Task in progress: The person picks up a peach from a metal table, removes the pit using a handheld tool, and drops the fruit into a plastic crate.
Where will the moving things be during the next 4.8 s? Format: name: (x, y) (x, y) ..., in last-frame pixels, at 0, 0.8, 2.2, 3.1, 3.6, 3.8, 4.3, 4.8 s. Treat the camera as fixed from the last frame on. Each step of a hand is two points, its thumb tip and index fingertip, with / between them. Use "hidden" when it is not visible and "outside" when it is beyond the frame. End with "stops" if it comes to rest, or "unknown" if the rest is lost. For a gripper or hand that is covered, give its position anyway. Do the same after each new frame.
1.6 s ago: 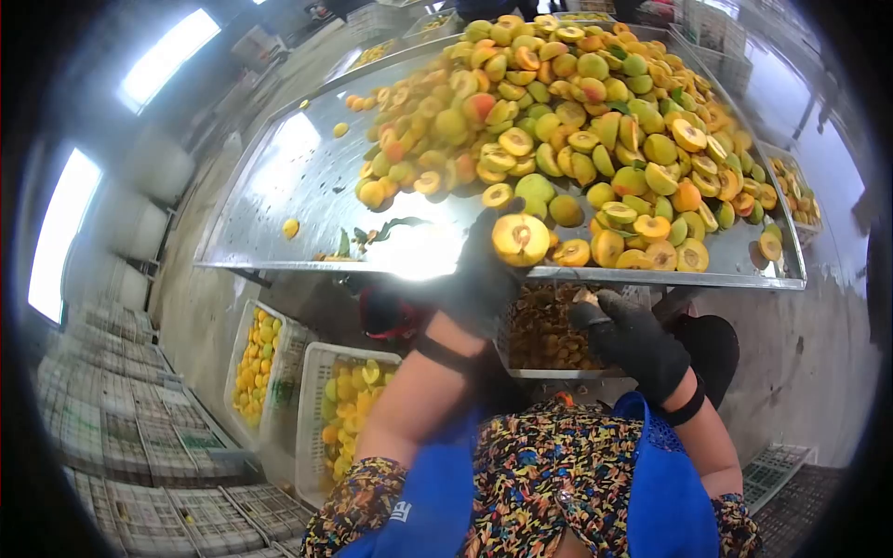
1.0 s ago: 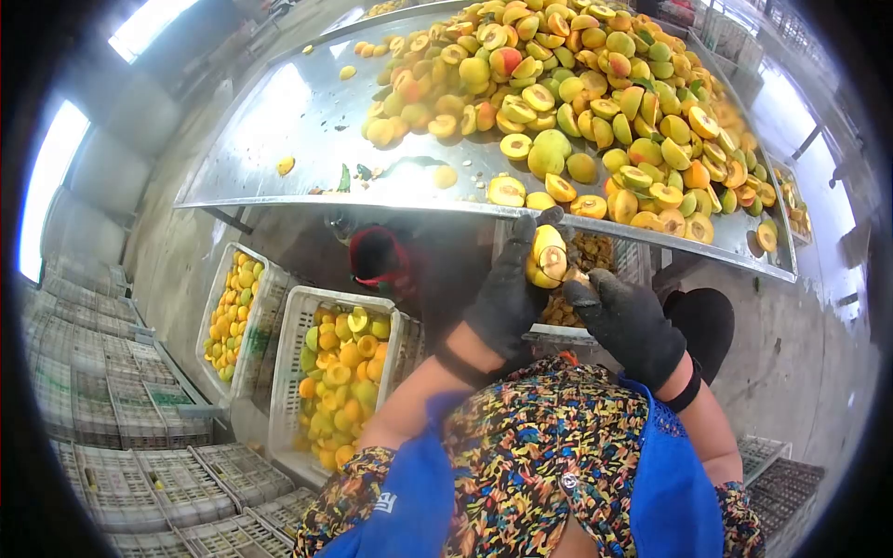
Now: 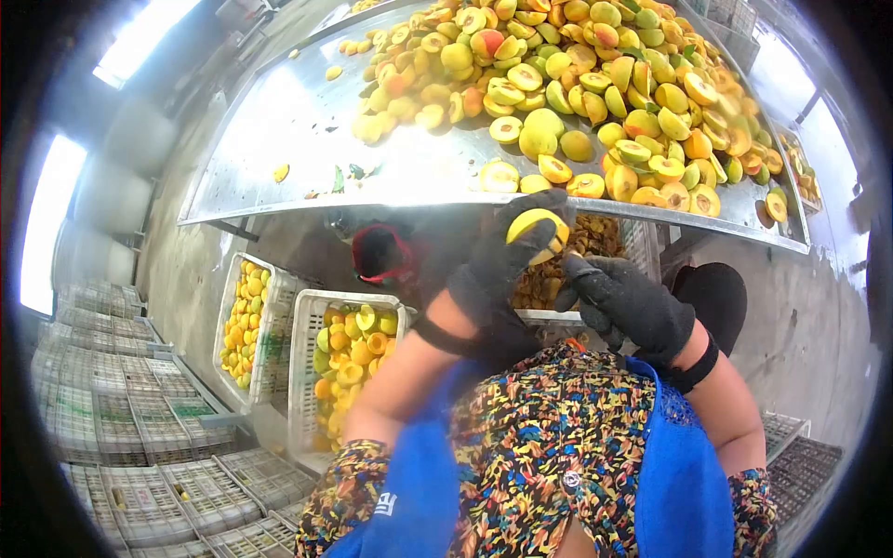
pitting tool with wooden handle: (572, 257) (552, 278) (573, 285) (595, 296) (582, 272) (574, 255) (541, 260) (526, 294)
orange-yellow peach half: (554, 169) (554, 169) (554, 169) (554, 169) (512, 193) (489, 207) (512, 238) (500, 249)
left hand: (547, 220)/(559, 198) (553, 223)/(546, 207) (505, 210)/(529, 205) (366, 254)/(363, 238) (531, 188)/(510, 172) (508, 200)/(500, 174) (475, 209)/(504, 180) (488, 235)/(509, 197)
right hand: (570, 267)/(567, 301) (551, 282)/(542, 323) (576, 308)/(574, 318) (589, 307)/(608, 300) (576, 292)/(585, 280) (564, 280)/(568, 271) (536, 286)/(542, 291) (531, 269)/(510, 316)

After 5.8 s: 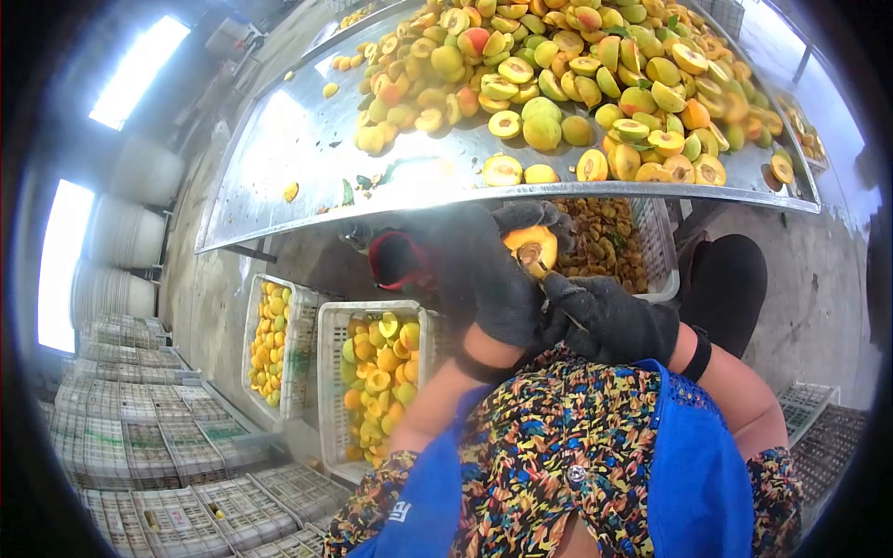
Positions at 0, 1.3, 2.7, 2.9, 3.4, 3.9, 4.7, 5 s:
pitting tool with wooden handle: (546, 279) (614, 267) (576, 238) (575, 247) (573, 258) (564, 270) (563, 298) (564, 298)
pale green-yellow peach half: (541, 112) (541, 112) (527, 223) (540, 239) (536, 250) (541, 247) (549, 251) (553, 256)
left hand: (511, 213)/(538, 218) (369, 330)/(364, 319) (523, 200)/(524, 168) (519, 204)/(544, 183) (530, 218)/(537, 203) (543, 221)/(537, 203) (535, 204)/(570, 225) (541, 209)/(571, 227)
right hand: (551, 322)/(540, 313) (620, 266)/(629, 289) (576, 245)/(575, 280) (571, 264)/(576, 280) (563, 271)/(573, 303) (559, 271)/(555, 307) (567, 276)/(554, 329) (570, 276)/(569, 331)

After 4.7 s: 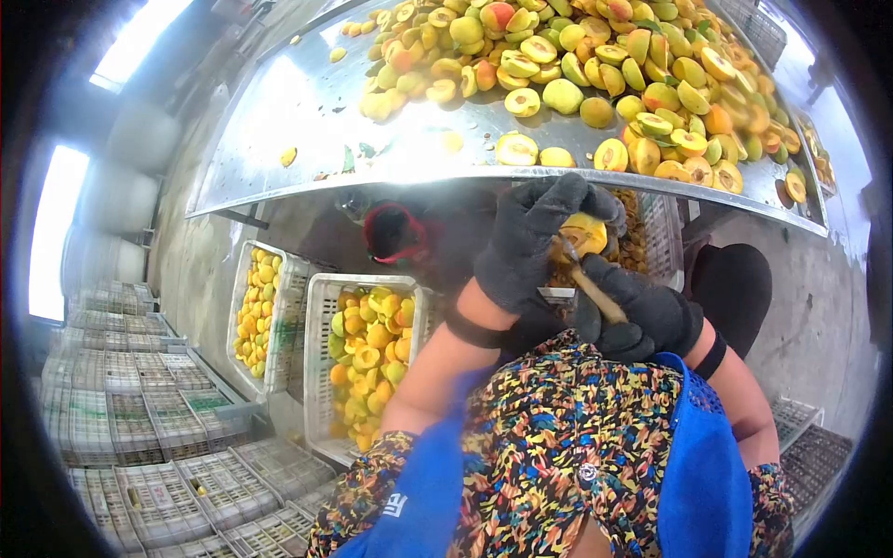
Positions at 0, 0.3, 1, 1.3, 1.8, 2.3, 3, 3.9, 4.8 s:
pitting tool with wooden handle: (589, 286) (588, 286) (616, 263) (624, 256) (641, 256) (631, 253) (603, 234) (592, 251) (579, 283)
pale green-yellow peach half: (582, 236) (582, 241) (354, 261) (342, 321) hidden hidden hidden hidden hidden
large yellow peach half: (516, 149) (516, 149) (516, 149) (516, 149) (516, 149) (506, 142) (559, 227) (566, 234) (579, 236)
left hand: (576, 184)/(604, 210) (578, 190)/(601, 213) (312, 245)/(334, 230) (323, 322)/(341, 313) (377, 246)/(359, 233) (524, 138)/(512, 125) (581, 220)/(574, 204) (566, 199)/(560, 187) (584, 200)/(598, 202)
right hand: (595, 263)/(577, 317) (594, 263)/(591, 321) (638, 261)/(636, 274) (634, 258)/(638, 292) (637, 265)/(648, 288) (627, 267)/(629, 279) (596, 258)/(600, 254) (587, 263)/(577, 283) (597, 331)/(555, 269)

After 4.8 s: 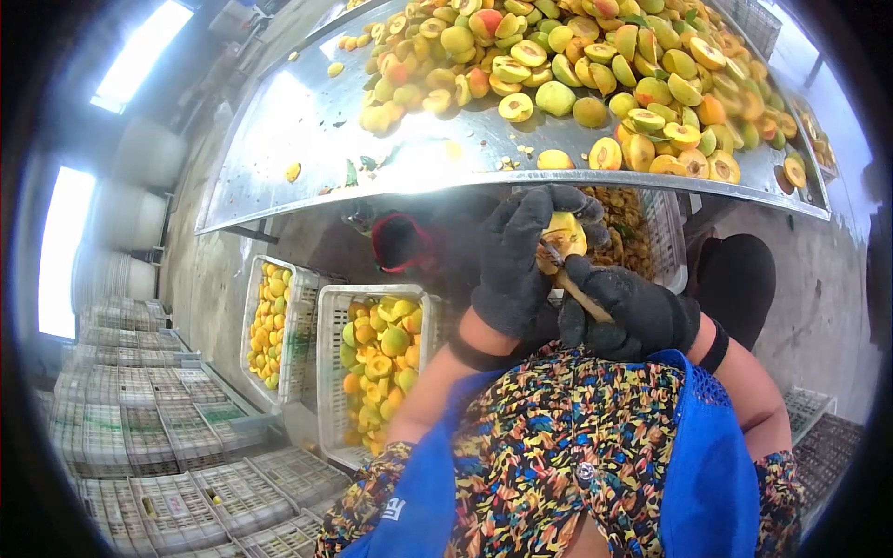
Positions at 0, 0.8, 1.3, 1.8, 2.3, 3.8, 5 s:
pitting tool with wooden handle: (571, 286) (588, 285) (613, 267) (638, 256) (646, 267) (593, 219) (562, 278)
large yellow peach half: (562, 240) (584, 241) (497, 217) (346, 385) hidden hidden hidden
yellow peach half: (516, 107) (516, 107) (516, 107) (516, 107) (516, 107) (524, 192) (555, 236)
left hand: (566, 203)/(583, 204) (579, 214)/(598, 217) (466, 191)/(488, 178) (323, 382)/(330, 374) (378, 327)/(359, 330) (542, 166)/(559, 149) (536, 189)/(550, 200)
right hand: (591, 333)/(545, 273) (595, 255)/(598, 324) (621, 249)/(609, 293) (636, 227)/(633, 265) (640, 246)/(638, 287) (584, 233)/(590, 242) (575, 295)/(538, 286)

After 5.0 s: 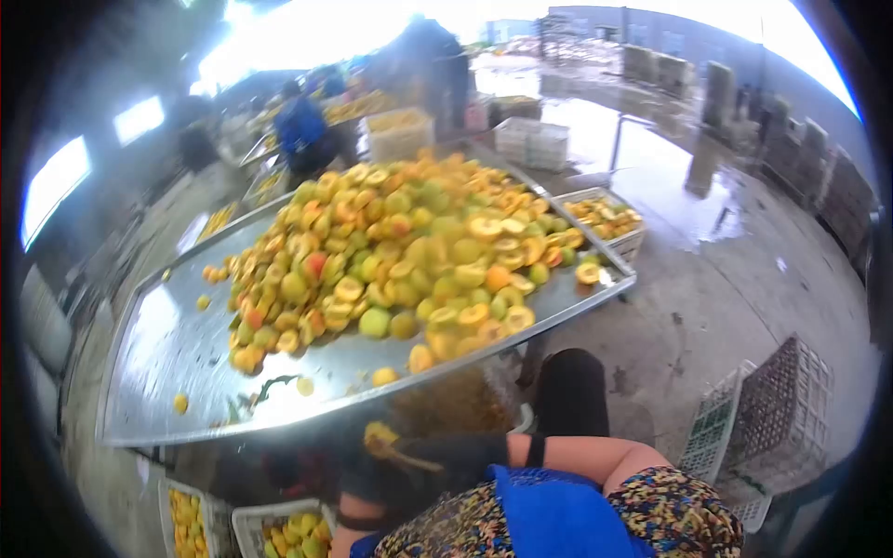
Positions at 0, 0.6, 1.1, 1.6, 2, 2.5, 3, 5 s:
pitting tool with wooden handle: (407, 459) (428, 464) (431, 447) (455, 416) (460, 429) (422, 396) (413, 424) (449, 441)
yellow peach half: (380, 439) (405, 434) (408, 424) hidden hidden hidden hidden hidden
orange-yellow peach half: (421, 359) (421, 359) (421, 359) (421, 359) (421, 359) (370, 384) (379, 423) hidden
left hand: (366, 414)/(378, 418) (394, 410)/(406, 418) (374, 404)/(394, 396) (306, 538)/(300, 538) (394, 350)/(389, 324) (366, 373)/(367, 354) (383, 405)/(376, 387) outside/(264, 552)
right hand: (419, 467)/(395, 469) (418, 441)/(419, 473) (433, 428)/(448, 466) (448, 401)/(458, 433) (447, 428)/(454, 441) (425, 402)/(437, 425) (422, 451)/(418, 448) (448, 427)/(443, 448)

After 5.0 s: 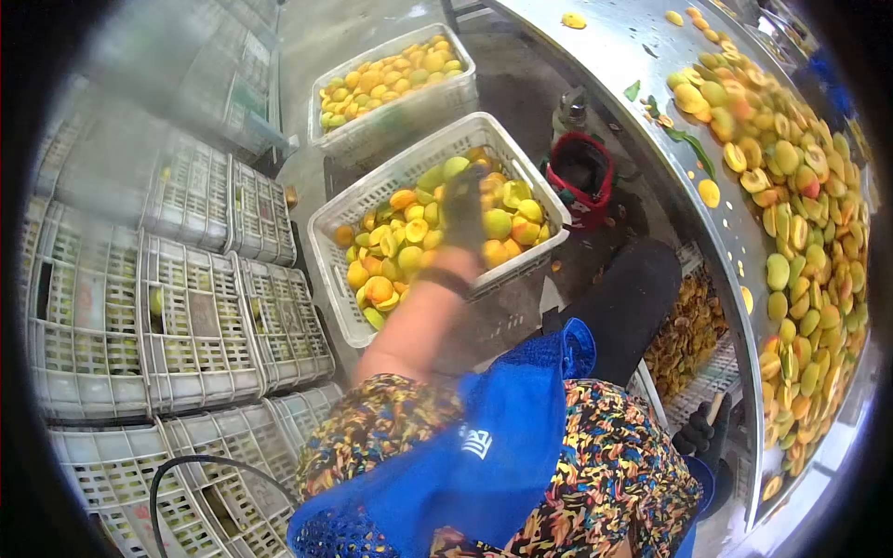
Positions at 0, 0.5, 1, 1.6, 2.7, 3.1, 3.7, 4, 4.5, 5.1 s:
pitting tool with wooden handle: (713, 409) (712, 393) (755, 422) (800, 403) (783, 420) (774, 407) (769, 407) (768, 414) (766, 427) (761, 434)
olive-yellow peach half: (776, 304) (776, 304) (775, 307) (740, 316) (735, 342) (729, 348) (726, 344) (735, 327) (738, 345) (726, 361)
left hand: (475, 181)/(481, 173) (510, 172)/(503, 156) (809, 325)/(818, 315) (810, 383)/(826, 352) (810, 388)/(808, 377) (822, 366)/(810, 382) (816, 359)/(812, 384) (827, 393)/(817, 393) (827, 379)/(816, 387) (815, 391)/(795, 406)
right hand: (724, 402)/(709, 406) (722, 389)/(710, 386) (770, 414)/(730, 440) (800, 414)/(771, 419) (775, 442)/(755, 425) (756, 431)/(754, 409) (764, 418)/(744, 408) (786, 423)/(749, 424) (746, 452)/(770, 410) (773, 418)/(753, 446)

